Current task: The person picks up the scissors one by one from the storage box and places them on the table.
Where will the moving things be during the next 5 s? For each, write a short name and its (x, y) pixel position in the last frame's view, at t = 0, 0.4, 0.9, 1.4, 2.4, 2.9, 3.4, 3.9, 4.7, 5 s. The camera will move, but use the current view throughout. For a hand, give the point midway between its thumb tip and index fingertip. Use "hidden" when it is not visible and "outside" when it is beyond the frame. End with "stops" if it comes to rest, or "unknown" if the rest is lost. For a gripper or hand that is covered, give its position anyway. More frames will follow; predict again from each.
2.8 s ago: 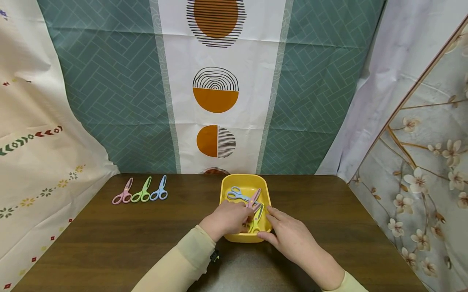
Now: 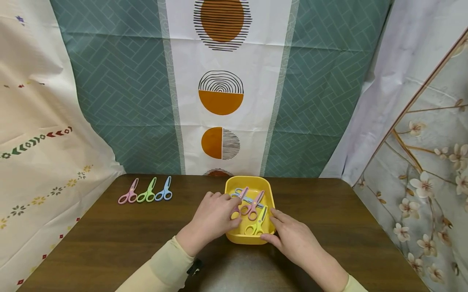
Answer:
pink scissors: (241, 199) (234, 196) (223, 193) (213, 191) (206, 196) (204, 200) (203, 203) (203, 204) (201, 211) (201, 211)
left hand: (236, 214) (231, 212) (220, 209) (212, 206) (205, 210) (205, 209) (204, 217) (204, 222) (203, 232) (204, 235)

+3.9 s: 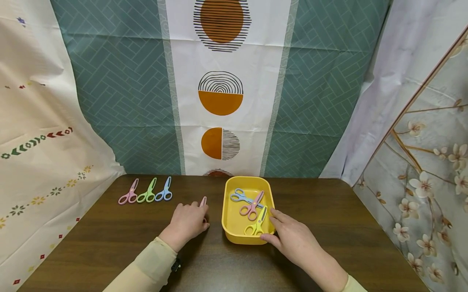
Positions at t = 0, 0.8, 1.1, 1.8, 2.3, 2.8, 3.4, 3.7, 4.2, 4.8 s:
pink scissors: (203, 204) (201, 212) (201, 212) (201, 212) (200, 211) (197, 205) (193, 196) (191, 194) (188, 192) (185, 190)
left hand: (204, 223) (203, 232) (204, 235) (203, 236) (203, 233) (202, 225) (199, 215) (197, 212) (194, 208) (193, 206)

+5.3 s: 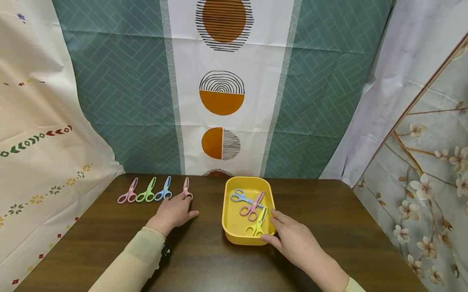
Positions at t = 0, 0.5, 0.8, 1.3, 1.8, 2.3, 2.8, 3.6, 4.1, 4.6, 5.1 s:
left hand: (192, 206) (195, 203) (200, 201) (218, 203) (235, 209) (248, 211) (253, 212) (255, 215) stops

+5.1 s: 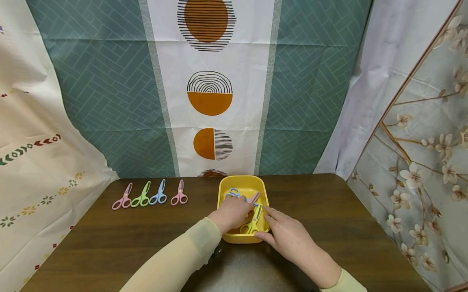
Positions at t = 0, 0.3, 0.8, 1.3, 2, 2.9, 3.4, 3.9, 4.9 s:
pink scissors: (252, 202) (252, 202) (252, 203) (251, 200) (246, 196) (228, 195) (217, 197) (204, 198) (200, 203)
left hand: (249, 216) (249, 216) (248, 216) (250, 212) (245, 211) (227, 211) (216, 213) (203, 212) (198, 216)

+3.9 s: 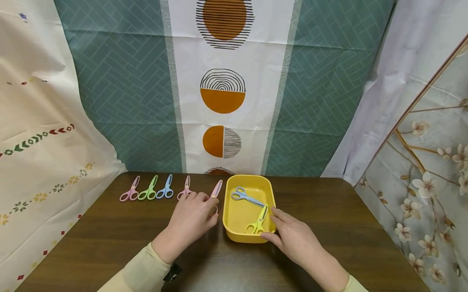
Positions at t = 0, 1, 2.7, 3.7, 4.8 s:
pink scissors: (214, 195) (208, 200) (208, 211) stops
left hand: (212, 209) (206, 213) (209, 227) (210, 242) (209, 243)

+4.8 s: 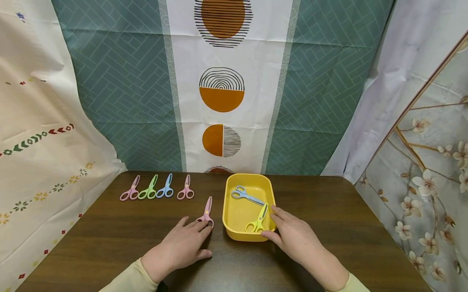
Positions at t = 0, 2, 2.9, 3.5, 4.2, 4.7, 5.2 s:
pink scissors: (206, 213) (207, 190) stops
left hand: (209, 242) (212, 208) (211, 204) (214, 195) (235, 198) (243, 197) (245, 196)

